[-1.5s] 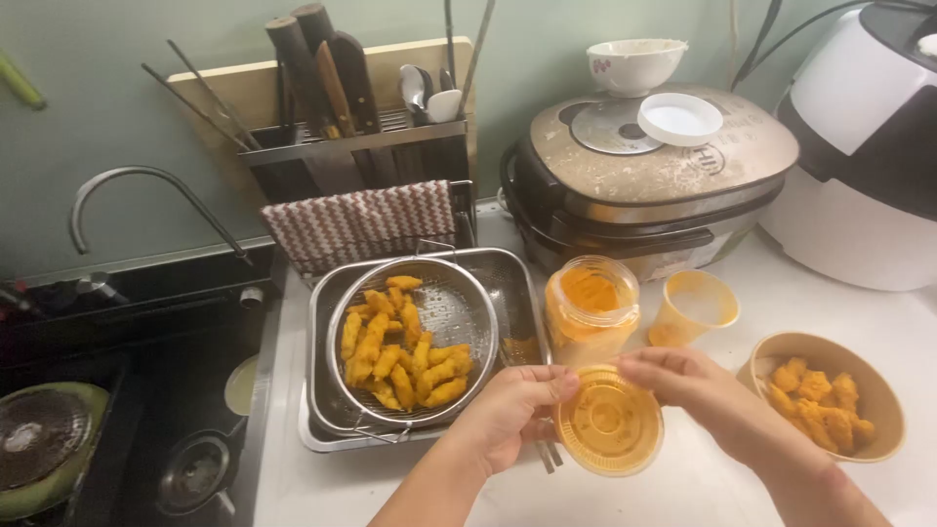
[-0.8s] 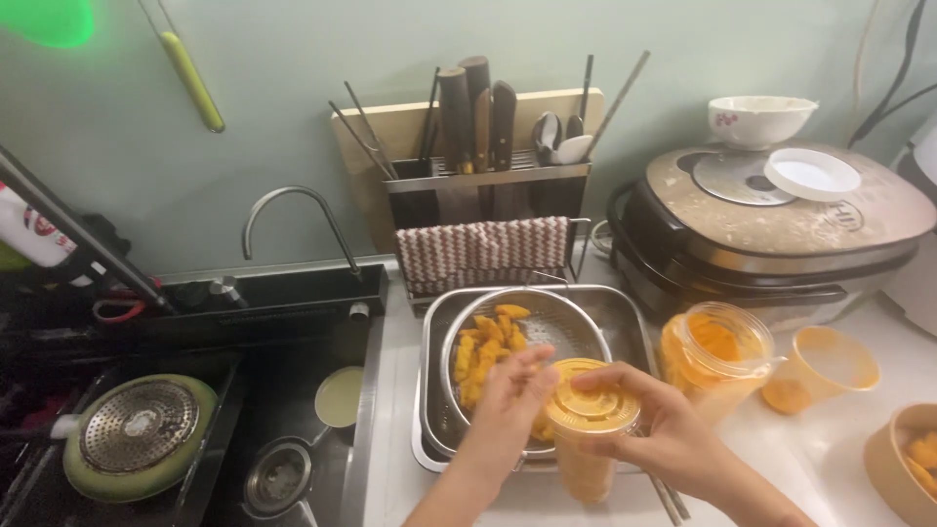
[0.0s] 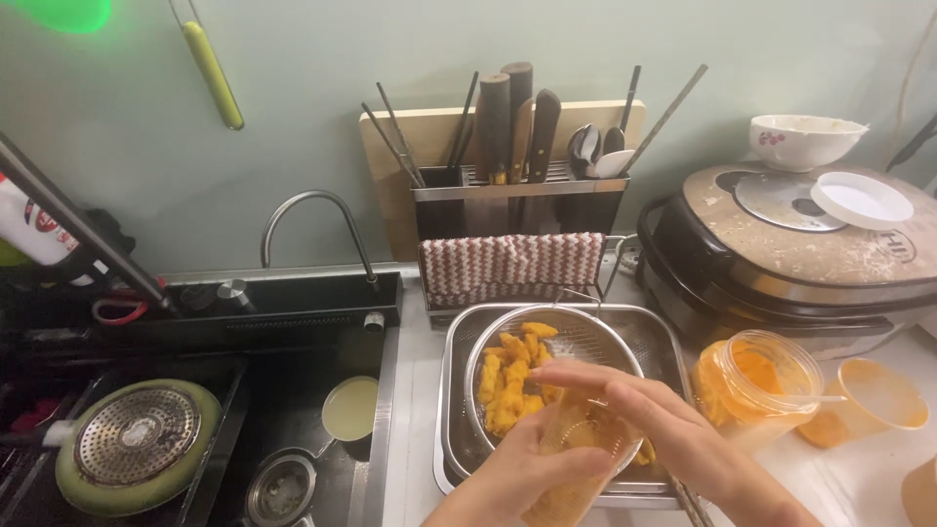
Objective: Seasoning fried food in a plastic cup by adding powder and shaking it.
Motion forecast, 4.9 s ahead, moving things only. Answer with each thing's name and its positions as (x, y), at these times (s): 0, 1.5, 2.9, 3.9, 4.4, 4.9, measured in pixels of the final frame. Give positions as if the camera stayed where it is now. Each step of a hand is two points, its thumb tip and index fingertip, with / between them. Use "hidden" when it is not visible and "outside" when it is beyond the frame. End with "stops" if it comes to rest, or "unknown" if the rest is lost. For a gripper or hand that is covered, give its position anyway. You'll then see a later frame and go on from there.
clear plastic shaker cup: (577, 465) (571, 406) (605, 380) (575, 414) (577, 414) (583, 413)
round orange-dusted cup lid: (597, 419) (609, 358) (665, 334) (615, 367) (618, 366) (624, 366)
left hand: (602, 461)/(610, 415) (457, 380)/(514, 368) (472, 384)/(521, 373) (488, 376)/(525, 371) (483, 380)/(521, 372) (488, 380)/(522, 379)
right hand: (615, 386)/(550, 377) (636, 387)/(618, 353) (679, 368)/(647, 329) (638, 395)/(615, 362) (643, 402)/(623, 362) (649, 398)/(628, 359)

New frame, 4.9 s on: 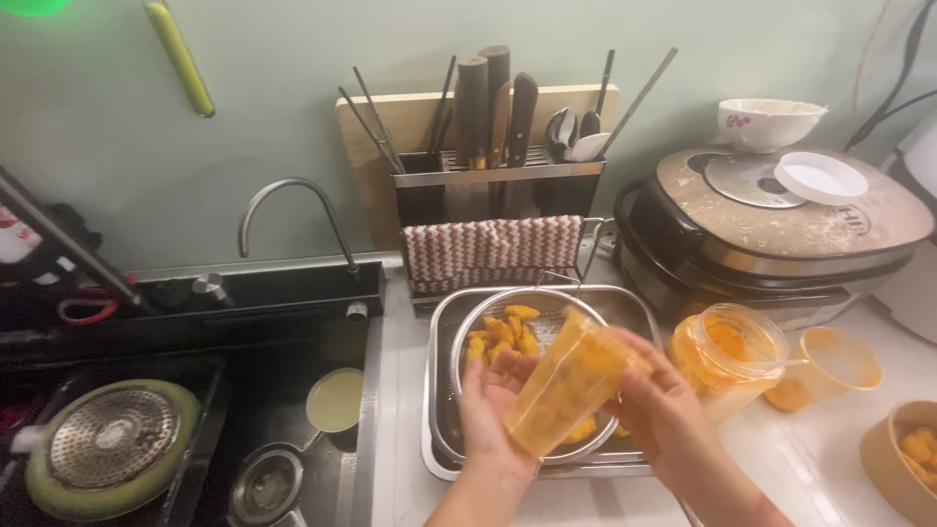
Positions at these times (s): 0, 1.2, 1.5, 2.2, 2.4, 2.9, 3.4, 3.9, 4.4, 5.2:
clear plastic shaker cup: (568, 386) (565, 381) (592, 347) (574, 374) (564, 383) (580, 358) (589, 375) (572, 393) (574, 393) (590, 379)
round orange-dusted cup lid: (606, 340) (602, 334) (640, 303) (615, 325) (600, 337) (621, 320) (634, 325) (606, 350) (609, 346) (632, 327)
left hand: (475, 360)/(509, 358) (470, 366)/(506, 361) (467, 371)/(510, 361) (466, 366)/(506, 359) (486, 362)/(515, 357) (587, 403)/(544, 347) (517, 374)/(583, 441) (461, 362)/(516, 353) (467, 366)/(518, 356) (473, 368)/(518, 364)
right hand: (630, 368)/(609, 334) (622, 360)/(607, 330) (657, 330)/(625, 302) (634, 356)/(625, 323) (620, 362)/(601, 337) (629, 353)/(625, 321) (657, 363)/(628, 311) (615, 384)/(605, 344) (620, 379)/(608, 341) (653, 358)/(628, 327)

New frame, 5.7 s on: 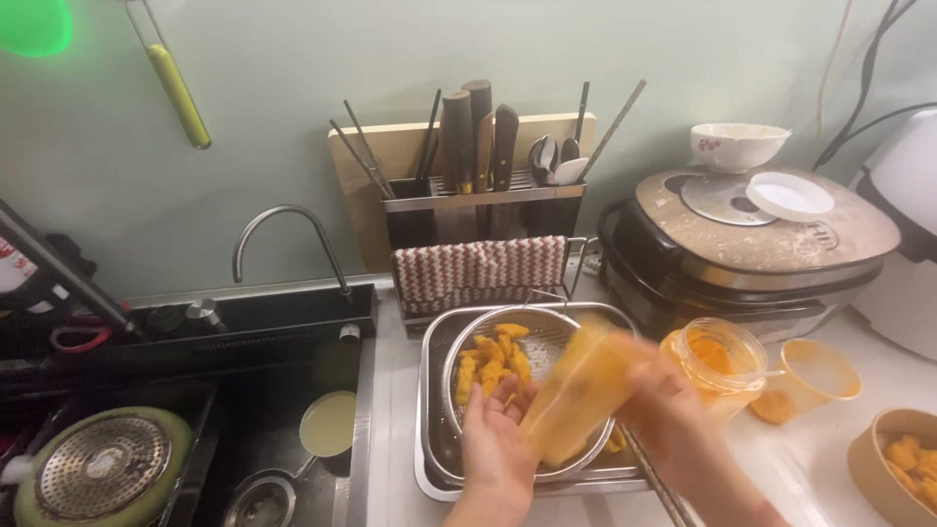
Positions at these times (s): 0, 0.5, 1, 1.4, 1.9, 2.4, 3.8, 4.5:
clear plastic shaker cup: (581, 395) (575, 375) (582, 354) (562, 388) (561, 381) (588, 368) (563, 403) (555, 400)
round orange-dusted cup lid: (618, 343) (618, 327) (628, 308) (596, 342) (598, 342) (633, 319) (599, 355) (594, 353)
left hand: (475, 386)/(514, 381) (480, 383)/(512, 378) (474, 368)/(505, 363) (505, 365)/(522, 364) (515, 377)/(557, 397) (458, 374)/(521, 369) (462, 375)/(508, 371) (460, 373)/(503, 368)
right hand: (640, 369)/(614, 340) (637, 353)/(608, 328) (640, 333)/(611, 308) (608, 357)/(590, 340) (623, 381)/(608, 324) (659, 346)/(609, 323) (629, 377)/(601, 349) (615, 382)/(594, 347)

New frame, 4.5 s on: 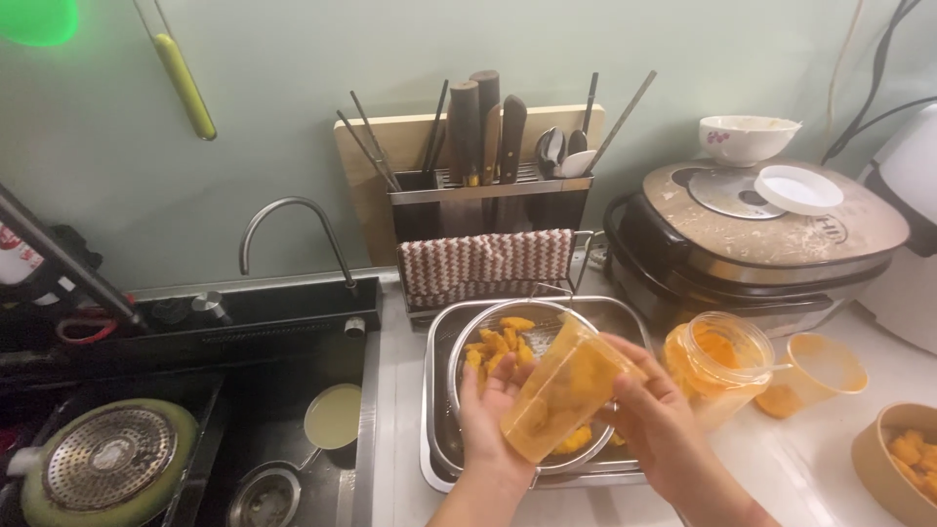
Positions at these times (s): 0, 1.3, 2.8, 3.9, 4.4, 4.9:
clear plastic shaker cup: (564, 392) (581, 371) (583, 376) (581, 373) (613, 338) (602, 360)
round orange-dusted cup lid: (603, 346) (614, 337) (624, 324) (613, 329) (666, 303) (649, 313)
left hand: (468, 365)/(511, 360) (581, 409)/(552, 354) (470, 366)/(522, 361) (561, 387)/(544, 356) (497, 358)/(569, 375) (476, 367)/(532, 368)
right hand: (624, 374)/(602, 340) (636, 361)/(618, 323) (649, 346)/(611, 324) (628, 350)/(613, 334) (680, 333)/(665, 302) (670, 344)/(631, 324)

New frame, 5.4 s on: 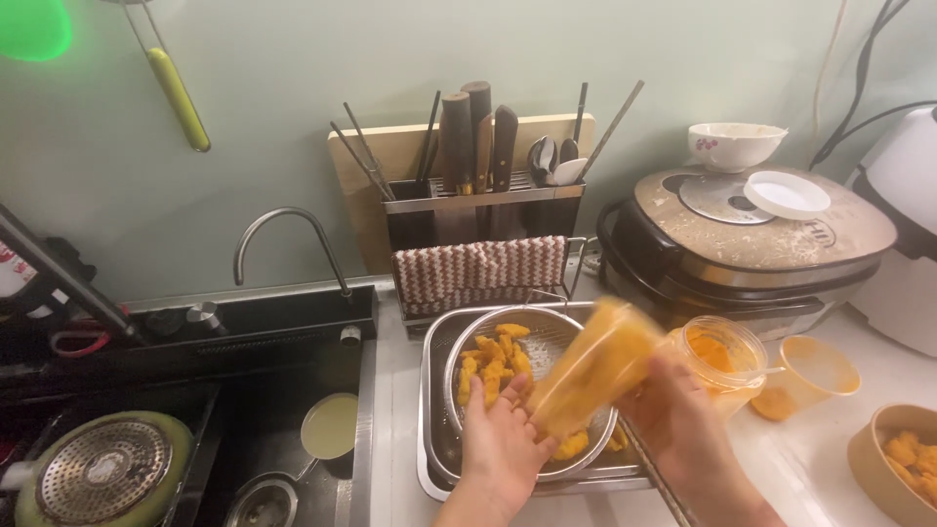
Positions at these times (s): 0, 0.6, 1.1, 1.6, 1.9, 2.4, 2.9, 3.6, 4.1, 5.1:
clear plastic shaker cup: (594, 369) (593, 368) (564, 389) (571, 400) (601, 369) (589, 377) (571, 402) (584, 406) (582, 404) (670, 475)
round orange-dusted cup lid: (637, 322) (634, 318) (591, 340) (608, 352) (647, 324) (630, 330) (597, 360) (623, 353) (618, 350) (798, 443)
left hand: (473, 376)/(529, 376) (500, 372)/(536, 379) (523, 386)/(563, 393) (471, 378)/(532, 379) (477, 375)/(534, 377) (494, 379)/(539, 383) (547, 406)/(544, 389) (495, 384)/(544, 387) (516, 369)/(560, 389) (700, 488)/(677, 460)
right hand: (654, 353)/(624, 328) (653, 349)/(631, 334) (626, 380)/(613, 327) (632, 380)/(613, 353) (665, 356)/(632, 336) (653, 355)/(614, 336) (612, 379)/(590, 350) (639, 379)/(620, 354) (632, 373)/(616, 347) (840, 419)/(778, 396)

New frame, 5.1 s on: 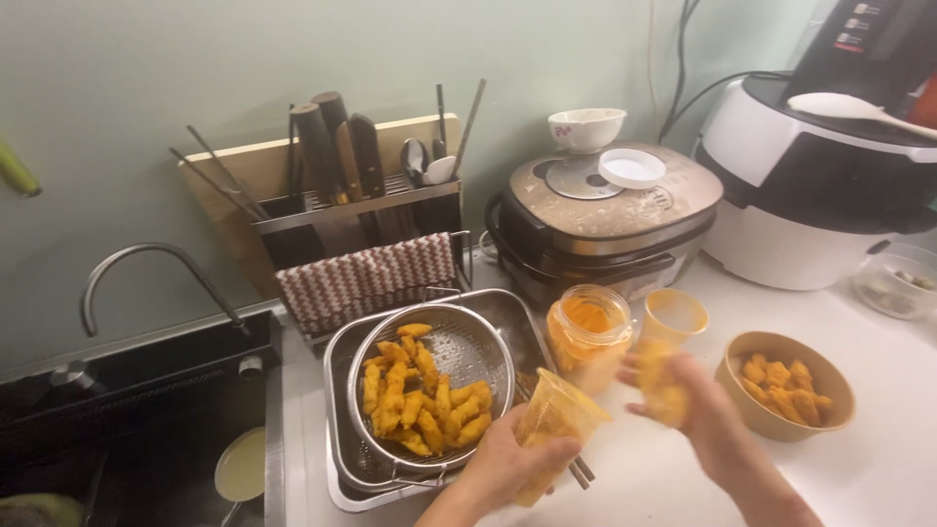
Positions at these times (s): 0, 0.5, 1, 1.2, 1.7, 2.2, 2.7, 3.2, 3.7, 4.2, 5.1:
clear plastic shaker cup: (553, 436) (521, 422) (594, 413) (688, 406) (769, 373) (752, 369) (751, 371) (754, 363) (742, 368) (758, 360) (747, 357)
round orange-dusted cup lid: (660, 384) (643, 395) stops
pair of long dark chopsticks: (565, 446) (565, 446) (591, 349) (723, 289) outside outside (903, 377) (894, 360) (902, 362) (877, 363) (886, 373)
seasoned fried food piece: hidden hidden hidden hidden (766, 383) (818, 318) (804, 344) hidden hidden hidden hidden
seasoned fried food piece: hidden hidden hidden hidden hidden hidden (742, 367) (748, 357) (765, 370) hidden hidden
left hand: (574, 442)/(562, 421) (542, 459)/(519, 385) (629, 471)/(603, 397) (721, 454)/(689, 390) (801, 411)/(761, 358) (780, 402)/(737, 354) (778, 409)/(744, 356) (786, 400)/(747, 349) (770, 402)/(723, 348) (782, 390)/(737, 334) (769, 382)/(725, 332)
right hand: (676, 356)/(636, 347) (598, 455)/(583, 427) (571, 350)/(563, 337) (760, 275)/(728, 281) outside outside (923, 376)/(903, 371) outside/(927, 354) (926, 330)/(907, 352) (886, 335)/(859, 349) (906, 352)/(878, 357)

